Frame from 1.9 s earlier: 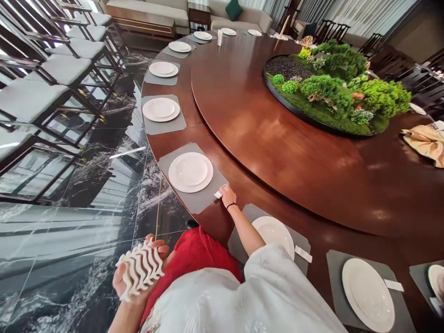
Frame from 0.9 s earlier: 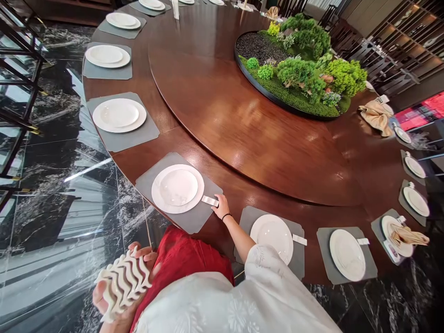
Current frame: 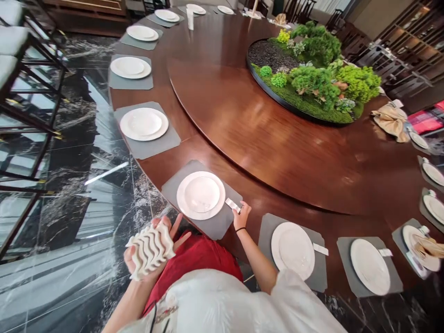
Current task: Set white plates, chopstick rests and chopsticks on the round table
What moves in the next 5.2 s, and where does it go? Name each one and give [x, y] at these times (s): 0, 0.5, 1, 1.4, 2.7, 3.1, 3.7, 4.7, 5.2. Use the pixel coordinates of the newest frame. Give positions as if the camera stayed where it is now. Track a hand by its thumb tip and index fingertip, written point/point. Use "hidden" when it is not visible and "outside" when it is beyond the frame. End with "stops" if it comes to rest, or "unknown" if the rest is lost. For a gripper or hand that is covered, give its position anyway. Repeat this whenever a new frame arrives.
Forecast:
stack of white wavy chopstick rests: [151, 248] [41, 225] [32, 153] [28, 115] hidden [13, 47] [37, 21] [50, 12] outside
white chopstick rest: hidden [107, 196] [150, 148] [167, 136] [171, 137] stops
white chopstick rest: hidden hidden hidden hidden hidden [78, 48] [137, 75] [146, 86] [145, 78]
left hand: [130, 244]/[154, 223] [30, 209]/[64, 198] unknown
right hand: [232, 209]/[236, 202] [98, 200]/[106, 201] [153, 145]/[149, 149] [168, 142]/[167, 143] [38, 57]/[35, 60] [72, 39]/[81, 49] [135, 69]/[135, 72] [143, 88]/[147, 86] [107, 37]/[112, 35]

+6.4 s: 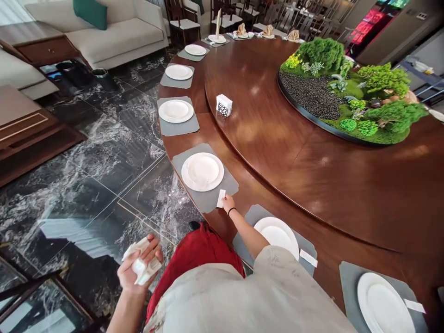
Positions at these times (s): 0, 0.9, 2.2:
stack of white wavy chopstick rests: [142, 262] [146, 195] [105, 123]
white chopstick rest: [221, 198] [228, 190] [230, 185]
left hand: [141, 256]/[150, 238] [144, 191]/[148, 186] [109, 115]/[111, 121]
right hand: [221, 197]/[220, 198] [230, 197]/[231, 191] [143, 114]/[137, 118]

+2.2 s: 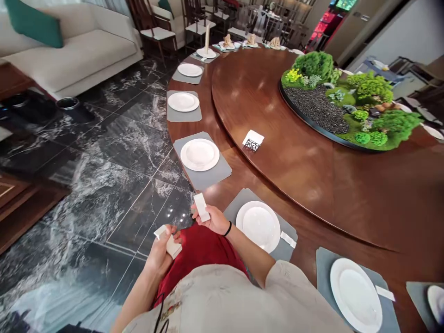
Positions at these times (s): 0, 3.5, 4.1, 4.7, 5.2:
white chopstick rest: [202, 206] [224, 166] stops
white chopstick rest: hidden [153, 72] [152, 50] [160, 47] [194, 80]
left hand: [170, 228]/[169, 231] [153, 69]/[155, 69] [148, 45]/[151, 49] [154, 45]/[153, 51] [168, 41]/[168, 46]
right hand: [205, 206]/[194, 208] [190, 117]/[196, 116] [151, 49]/[155, 54] [162, 42]/[161, 49] [190, 80]/[196, 80]

